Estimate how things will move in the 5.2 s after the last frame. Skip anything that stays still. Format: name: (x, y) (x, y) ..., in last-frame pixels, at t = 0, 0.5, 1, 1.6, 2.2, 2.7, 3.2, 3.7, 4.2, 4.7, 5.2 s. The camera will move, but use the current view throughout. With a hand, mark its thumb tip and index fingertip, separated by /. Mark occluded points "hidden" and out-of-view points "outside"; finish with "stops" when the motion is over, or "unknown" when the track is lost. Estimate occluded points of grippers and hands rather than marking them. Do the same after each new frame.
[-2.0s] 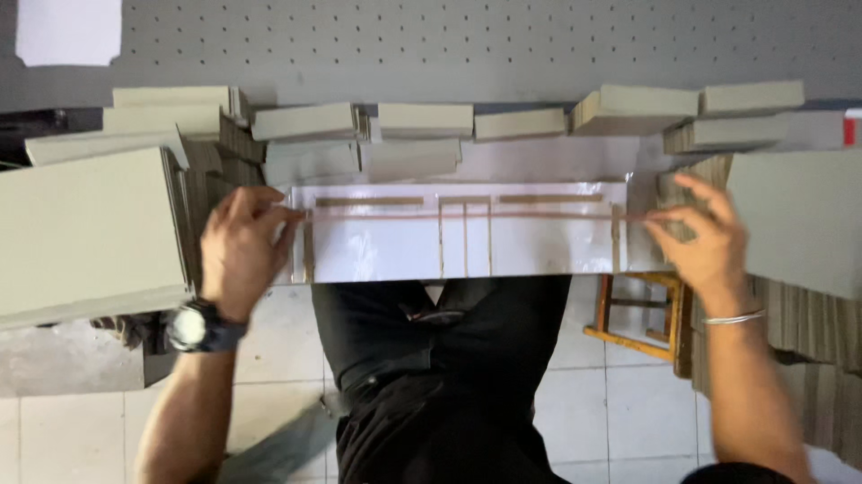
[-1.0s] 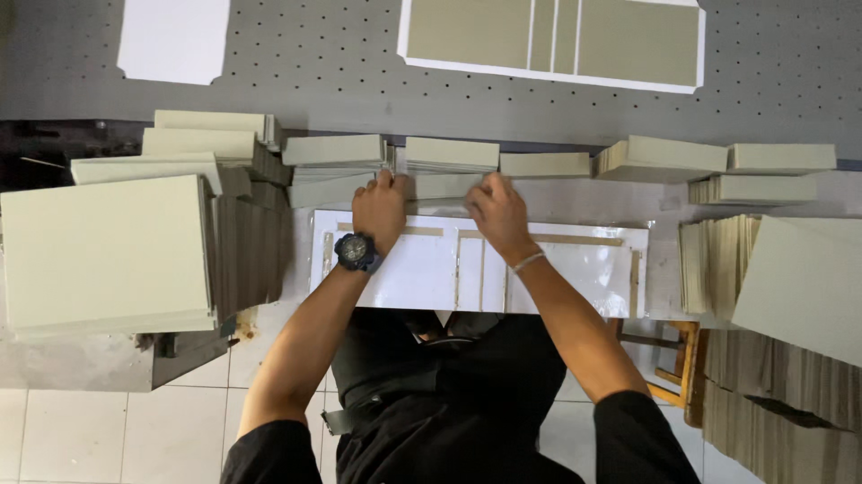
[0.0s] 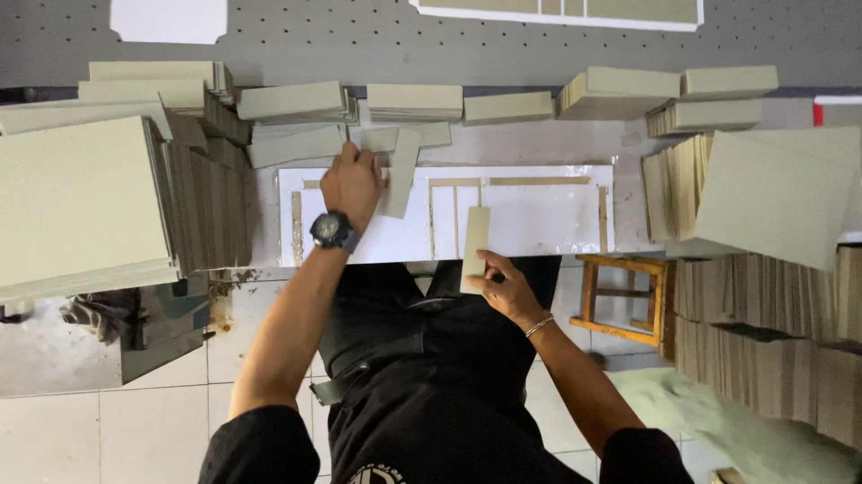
narrow grey spine strip: (475, 249) (472, 236) (472, 229) (472, 232) (470, 223) (478, 214) (478, 228) stops
narrow grey spine strip: (400, 173) (410, 171) (420, 167) (443, 240) (445, 225) (449, 214) (451, 222) stops
large grey cardboard panel: (778, 198) (778, 198) (778, 198) (778, 198) (778, 198) (778, 198) (797, 193) (775, 403) (643, 281) (553, 226) (547, 217)
large grey cardboard panel: hidden hidden hidden hidden hidden (833, 131) (820, 163) (809, 190) (717, 136) (366, 236) (367, 225)
left hand: (376, 165)/(368, 165) (404, 189)/(386, 186) (422, 181)/(405, 179) (454, 257)/(432, 231) (446, 273)/(444, 213) (491, 262)/(487, 197) (682, 201)/(726, 167) (747, 242)/(774, 190) (623, 166)/(658, 143) (330, 266)/(339, 264) (346, 272)/(373, 253)
right hand: (479, 276)/(467, 278) (486, 265)/(469, 265) (486, 263)/(467, 260) (477, 238)/(478, 209) (464, 228)/(466, 198) (716, 247)/(760, 217) (784, 256)/(801, 216) (723, 425)/(723, 421) (636, 330)/(630, 318) (563, 260)/(534, 253) (549, 259)/(531, 234)

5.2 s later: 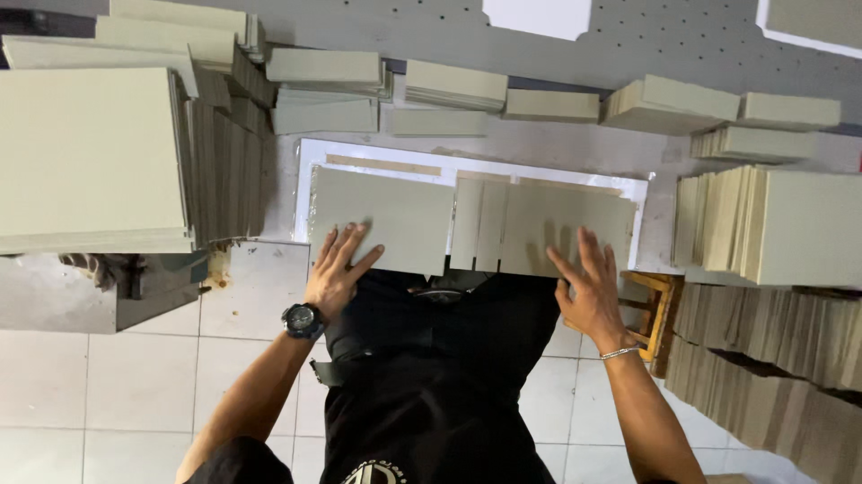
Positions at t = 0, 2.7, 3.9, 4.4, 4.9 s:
red cover paper with white back: (536, 16) (518, 244) (471, 233) stops
left hand: (351, 261)/(382, 246) (340, 189)/(310, 181) (315, 193)/(294, 185) stops
right hand: (559, 274)/(546, 247) (747, 242)/(753, 217) (633, 233)/(633, 214) (628, 226)/(629, 208) (627, 226)/(628, 207)

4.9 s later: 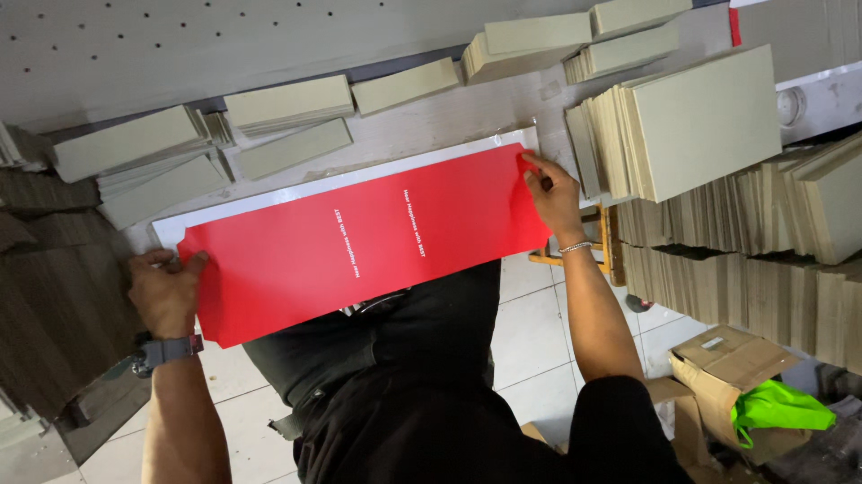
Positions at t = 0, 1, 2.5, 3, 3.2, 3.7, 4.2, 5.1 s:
narrow grey spine strip: hidden hidden hidden hidden hidden (364, 227) outside outside
narrow grey spine strip: hidden hidden hidden hidden hidden (307, 239) outside outside
large grey cardboard panel: hidden hidden hidden hidden hidden (502, 195) outside outside
large grey cardboard panel: hidden hidden hidden hidden hidden (163, 284) outside outside
red cover paper with white back: (379, 235) (376, 240) (383, 231) (383, 231) (378, 237) (362, 168) outside outside
narrow grey spine strip: hidden hidden (296, 140) (296, 140) (296, 140) (296, 140) (296, 140) (439, 177)
left hand: (202, 254)/(168, 257) (212, 243)/(168, 227) (278, 240)/(239, 208) (302, 309)/(265, 266) (283, 312)/(274, 290) (117, 236)/(113, 205) unknown
right hand: (529, 174)/(523, 154) (436, 180)/(461, 151) (335, 229)/(351, 180) (469, 260)/(491, 201) (516, 239)/(507, 216) (594, 138)/(609, 123) outside (424, 184)/(423, 169)

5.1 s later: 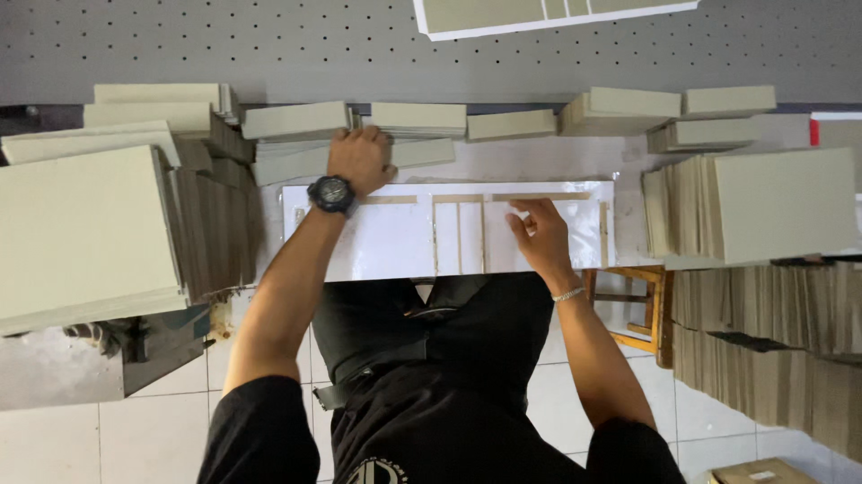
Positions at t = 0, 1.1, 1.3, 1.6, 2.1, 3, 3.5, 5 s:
narrow grey spine strip: (521, 212) (470, 250) (470, 248) (471, 252) (473, 246) stops
narrow grey spine strip: (307, 161) (449, 255) (449, 254) (446, 252) (449, 246) (447, 237) stops
large grey cardboard panel: (788, 204) (788, 204) (788, 204) (788, 204) (788, 204) (788, 204) (787, 214) (617, 301)
left hand: (393, 169)/(384, 144) (442, 276)/(434, 289) (455, 297)/(444, 263) (451, 301)/(449, 243) (451, 294)/(450, 233) (585, 261)/(592, 203) (716, 205)/(761, 177) (688, 158)/(716, 145)
right hand: (509, 214)/(510, 202) (478, 284)/(478, 284) (475, 282)/(479, 284) (477, 285)/(480, 284) (478, 274)/(479, 277) (774, 278)/(814, 269) (794, 277)/(810, 242) (610, 339)/(608, 350)

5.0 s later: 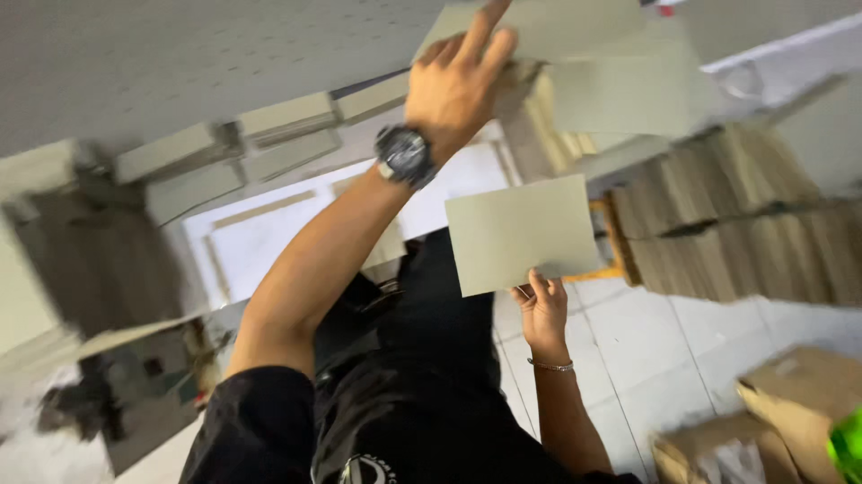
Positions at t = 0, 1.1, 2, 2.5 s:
large grey cardboard panel: (523, 234) (444, 198) stops
large grey cardboard panel: (539, 30) (273, 265) (271, 255) (247, 245)
left hand: (489, 72)/(500, 50) (267, 307)/(289, 284) (282, 291)/(296, 273) (315, 237)/(312, 219)
right hand: (532, 273)/(537, 284) (485, 236)/(483, 251) (325, 244)/(323, 211) (412, 204)/(417, 177)

